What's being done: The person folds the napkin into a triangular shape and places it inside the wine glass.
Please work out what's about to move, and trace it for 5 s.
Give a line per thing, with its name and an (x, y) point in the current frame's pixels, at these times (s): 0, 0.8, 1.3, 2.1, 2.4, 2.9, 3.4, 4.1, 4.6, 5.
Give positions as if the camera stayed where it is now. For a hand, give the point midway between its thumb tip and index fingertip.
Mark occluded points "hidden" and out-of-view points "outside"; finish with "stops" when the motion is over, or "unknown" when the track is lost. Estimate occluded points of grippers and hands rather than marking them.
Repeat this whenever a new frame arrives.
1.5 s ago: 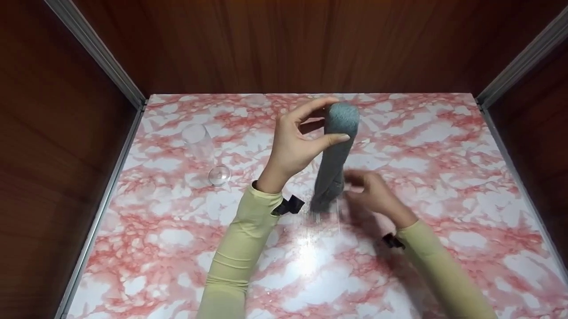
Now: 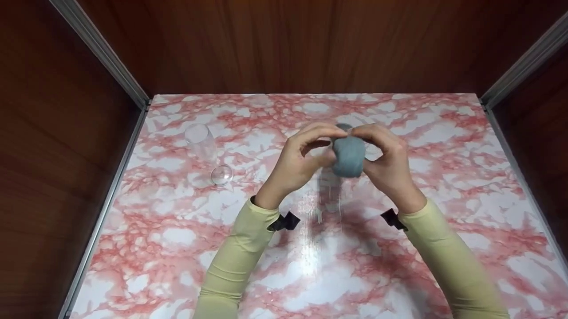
grey-green cloth napkin: (349, 154) (348, 148) (349, 144) (351, 125) (354, 123) (358, 114) (356, 110) (359, 114) stops
right hand: (351, 141) (356, 143) (357, 140) (367, 140) (361, 140) (359, 139) (357, 145) (357, 143) stops

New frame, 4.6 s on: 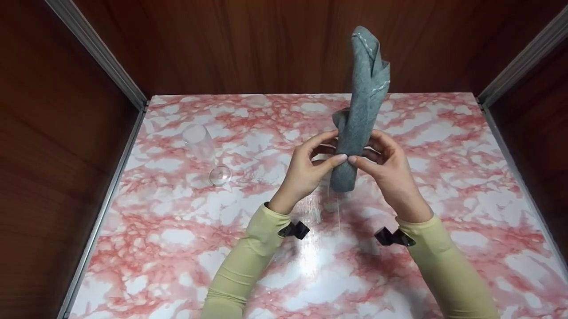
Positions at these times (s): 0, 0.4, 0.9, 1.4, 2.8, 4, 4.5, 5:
left hand: (347, 141) (347, 143) (343, 158) (316, 167) (226, 175) (204, 148) (208, 143) (207, 143)

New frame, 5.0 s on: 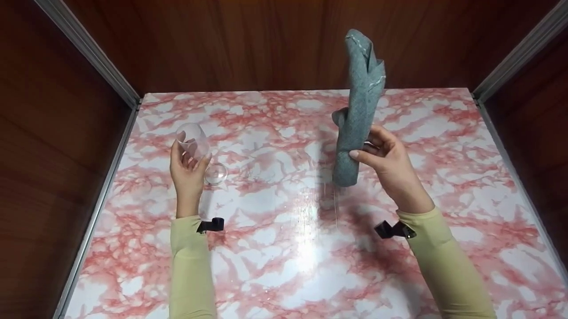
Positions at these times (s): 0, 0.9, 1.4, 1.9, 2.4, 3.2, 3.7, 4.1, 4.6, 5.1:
grey-green cloth napkin: (359, 110) (357, 110) (358, 108) (361, 107) (365, 107) (374, 104) (380, 100) (379, 94) (373, 87) (371, 79)
clear wine glass: (200, 150) (231, 153) (277, 155) (308, 156) (321, 157) (330, 161) stops
left hand: (201, 142) (234, 143) (280, 145) (311, 145) (324, 148) (334, 153) (334, 155) (325, 147) (338, 136) (342, 125)
right hand: (358, 137) (355, 137) (357, 137) (359, 136) (363, 136) (371, 134) (377, 128) (376, 123) (370, 113) (367, 105)

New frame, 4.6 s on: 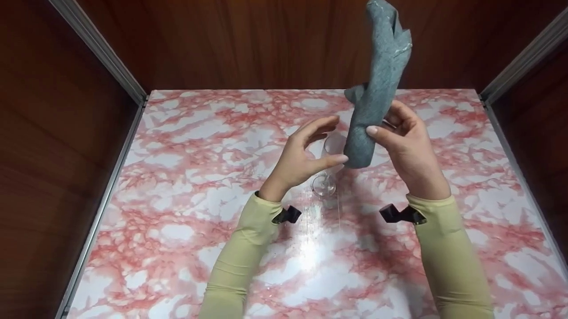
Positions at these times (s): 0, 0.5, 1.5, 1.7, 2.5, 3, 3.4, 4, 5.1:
grey-green cloth napkin: (379, 86) (378, 78) (360, 74) (360, 69) (356, 78) (352, 82) (352, 86) (350, 83) (345, 97)
left hand: (343, 135) (347, 123) (344, 114) (343, 114) (342, 123) (339, 128) (341, 124) (343, 116) (341, 129)
right hand: (375, 112) (373, 104) (359, 99) (358, 100) (355, 115) (351, 119) (351, 121) (354, 112) (354, 120)

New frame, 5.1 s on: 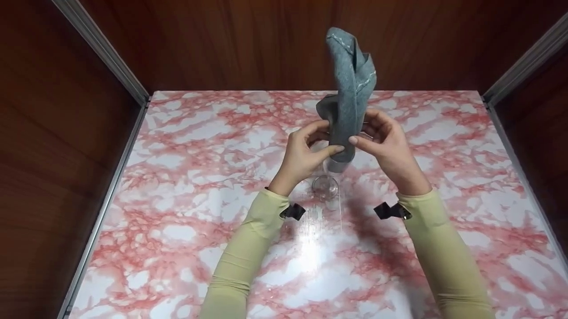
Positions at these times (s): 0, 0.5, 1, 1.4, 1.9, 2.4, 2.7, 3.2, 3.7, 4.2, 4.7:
grey-green cloth napkin: (347, 101) (347, 106) (347, 107) (347, 110) (345, 116) (346, 119) (346, 118) (347, 118) (348, 108) (351, 98) (353, 101)
left hand: (343, 133) (343, 127) (340, 122) (340, 125) stops
right hand: (356, 124) (355, 122) (355, 122) (355, 123) (353, 128) (355, 127) (356, 126) (364, 99) (368, 82) (374, 77) (379, 97)

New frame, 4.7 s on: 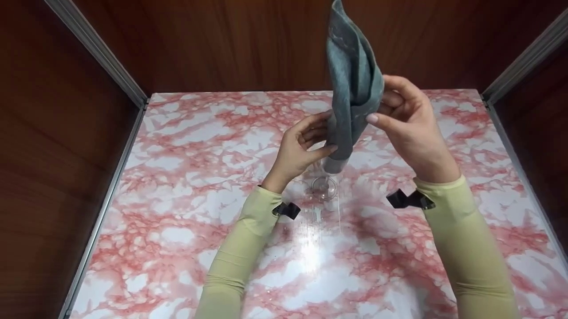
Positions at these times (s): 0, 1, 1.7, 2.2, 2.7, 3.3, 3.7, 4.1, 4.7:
grey-green cloth napkin: (350, 102) (347, 183) (343, 181) (339, 180) (337, 175) (337, 174) (337, 174) (338, 171) (345, 154)
left hand: (335, 128) (334, 124) (333, 124) (333, 124) (333, 124) (331, 125) (329, 132) (328, 134) (322, 144)
right hand: (375, 98) (366, 197) (356, 200) (348, 200) (344, 202) (349, 194) (352, 167) (348, 155) (356, 144)

